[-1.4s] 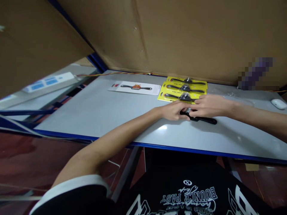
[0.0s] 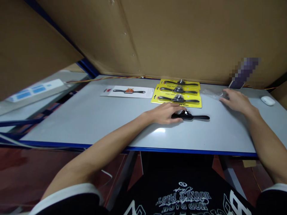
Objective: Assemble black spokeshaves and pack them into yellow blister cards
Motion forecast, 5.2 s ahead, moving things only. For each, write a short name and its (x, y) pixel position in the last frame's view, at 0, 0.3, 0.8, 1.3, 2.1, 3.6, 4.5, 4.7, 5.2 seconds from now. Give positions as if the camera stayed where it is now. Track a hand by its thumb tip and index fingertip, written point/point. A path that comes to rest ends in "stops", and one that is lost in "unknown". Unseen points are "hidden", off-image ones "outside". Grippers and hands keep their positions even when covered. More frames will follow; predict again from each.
black spokeshave: (186, 115) (186, 115) (186, 117) (187, 110) (192, 108) (194, 106) (195, 107) (195, 107) (192, 110)
clear plastic blister shell: (218, 96) (217, 85) (186, 109) (189, 109) (191, 113) (194, 109) (194, 110) (194, 111) (192, 114)
yellow backing card with white reverse: (127, 91) (127, 91) (127, 91) (127, 91) (127, 91) (145, 100) (138, 103) (138, 103) (148, 106)
left hand: (183, 120)/(186, 111) (183, 119)/(183, 113) (176, 120)/(174, 113) (177, 109)/(176, 108) (166, 89)/(162, 83) (169, 95)/(161, 97) (168, 99)/(159, 102) (168, 99)/(158, 103) (179, 105)/(169, 102)
right hand: (219, 98)/(222, 92) (220, 92)/(223, 82) (195, 113)/(195, 102) (194, 118)/(192, 100) (197, 119)/(197, 117) (201, 103)/(201, 105) (202, 101)/(203, 106) (202, 101)/(202, 106) (197, 105)/(197, 108)

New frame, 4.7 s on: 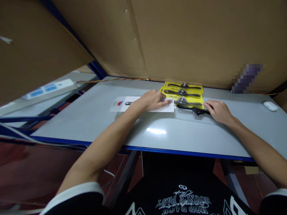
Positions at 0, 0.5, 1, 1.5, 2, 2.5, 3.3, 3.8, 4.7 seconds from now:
black spokeshave: (197, 110) (194, 113) (192, 113) (186, 113) (187, 112) (185, 112) (181, 111) (180, 111) hidden
clear plastic blister shell: (197, 113) (195, 116) (193, 117) (188, 117) (189, 116) (188, 117) (183, 114) (182, 113) hidden
yellow backing card with white reverse: (143, 105) (152, 107) (155, 105) (151, 106) (152, 108) (154, 110) (167, 108) (166, 109) (173, 110)
left hand: (171, 101)/(161, 105) (182, 108)/(172, 104) (189, 112)/(181, 105) (174, 109)/(171, 103) (179, 113)/(168, 107) (181, 113)/(168, 108) (189, 114)/(180, 106) (180, 111)/(178, 105) (182, 110)/(176, 106)
right hand: (204, 104)/(205, 109) (200, 108)/(200, 111) (198, 109)/(196, 111) (207, 117)/(211, 116) (207, 114)/(204, 113) (203, 112)/(200, 113) (192, 116)/(188, 115) (198, 111)/(198, 110) (199, 113)/(194, 108)

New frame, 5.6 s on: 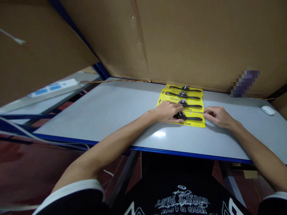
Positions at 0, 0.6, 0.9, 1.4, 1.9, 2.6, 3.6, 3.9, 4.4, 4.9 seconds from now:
black spokeshave: (180, 116) (180, 113) (181, 114) (181, 113) (181, 113) (181, 114) (186, 118) (192, 120) stops
clear plastic blister shell: (180, 116) (180, 113) (181, 114) (181, 113) (181, 113) (181, 114) (186, 118) (192, 120) stops
yellow backing card with white reverse: (178, 118) (178, 115) (179, 116) (179, 115) (179, 115) (179, 115) (184, 119) (189, 121) stops
left hand: (184, 121)/(179, 113) (185, 118)/(182, 109) (185, 110)/(180, 109) (175, 99)/(172, 105) (164, 97)/(163, 99) (161, 96)/(157, 102) (160, 110)/(156, 110) (165, 113)/(162, 113) (166, 114)/(165, 112) (169, 114)/(164, 113)
right hand: (203, 115)/(205, 116) (202, 115)/(205, 114) (202, 113)/(202, 116) (203, 112)/(203, 116) (202, 113)/(206, 118) (201, 115)/(205, 117) (194, 123)/(191, 121) (191, 127)/(190, 117) (192, 126)/(189, 115) (193, 125)/(190, 116)

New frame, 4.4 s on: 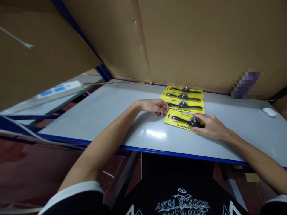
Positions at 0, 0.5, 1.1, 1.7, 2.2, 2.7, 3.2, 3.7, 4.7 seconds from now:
black spokeshave: (194, 122) (195, 122) (193, 121) (192, 116) (193, 118) (192, 120) (192, 120) (192, 120) (190, 122)
clear plastic blister shell: (194, 122) (194, 122) (193, 122) (192, 117) (192, 120) (219, 104) (230, 106) (232, 106) (235, 108)
yellow backing card with white reverse: (191, 123) (192, 123) (191, 123) (176, 113) (147, 99) (136, 97) stops
yellow backing card with white reverse: (182, 106) (182, 106) (182, 106) (182, 106) (182, 106) (182, 106) (182, 106) (181, 105) (186, 112)
black spokeshave: (183, 105) (183, 105) (183, 105) (183, 105) (183, 105) (183, 105) (183, 105) (183, 104) (188, 110)
clear plastic blister shell: (183, 105) (183, 105) (183, 105) (183, 105) (183, 105) (183, 105) (183, 105) (183, 104) (188, 110)
left hand: (167, 115)/(166, 113) (169, 115)/(165, 114) (170, 114)/(163, 114) (156, 102)/(153, 102) (130, 87)/(131, 90) (126, 79)/(126, 81) (155, 96)/(153, 98) (168, 101)/(167, 99) (178, 111)/(179, 110)
right hand: (192, 128)/(190, 116) (193, 126)/(190, 118) (192, 127)/(189, 118) (190, 122)/(186, 112) (194, 122)/(190, 114) (220, 108)/(220, 98) (232, 106)/(230, 106) (227, 103)/(226, 101) (194, 127)/(193, 122)

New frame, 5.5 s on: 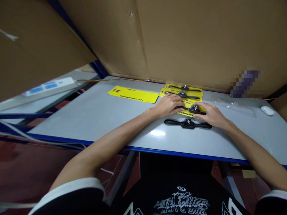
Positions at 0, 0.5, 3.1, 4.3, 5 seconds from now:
yellow backing card with white reverse: (192, 110) (192, 109) (137, 95) (134, 94) (131, 93)
black spokeshave: (195, 109) (195, 108) (196, 110) (193, 110) (188, 116)
clear plastic blister shell: (195, 109) (195, 108) (226, 102) (233, 103) (233, 103)
left hand: (184, 108)/(184, 106) (170, 99)/(174, 95) unknown
right hand: (193, 115)/(193, 105) (195, 113)/(194, 103) (230, 103)/(228, 97) (199, 114)/(193, 112) (203, 110)/(201, 108)

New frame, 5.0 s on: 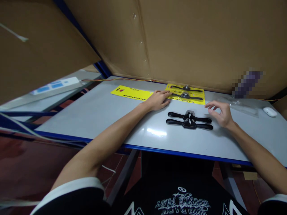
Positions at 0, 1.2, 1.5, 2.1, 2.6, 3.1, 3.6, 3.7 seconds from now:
spokeshave in yellow blister pack: (185, 96) (195, 106) (195, 104) stops
left hand: (170, 100)/(172, 94) (169, 98)/(168, 102) (166, 95)/(167, 99) (173, 96)/(171, 96) (173, 97)/(170, 96) (173, 97)/(171, 96) (171, 100)/(168, 98) (171, 100)/(167, 99)
right hand: (205, 110)/(203, 108) (196, 110)/(194, 100) (194, 108)/(193, 101) (196, 107)/(195, 98) (195, 107)/(194, 98) (197, 106)/(194, 97) (195, 107)/(192, 97) (193, 107)/(190, 98)

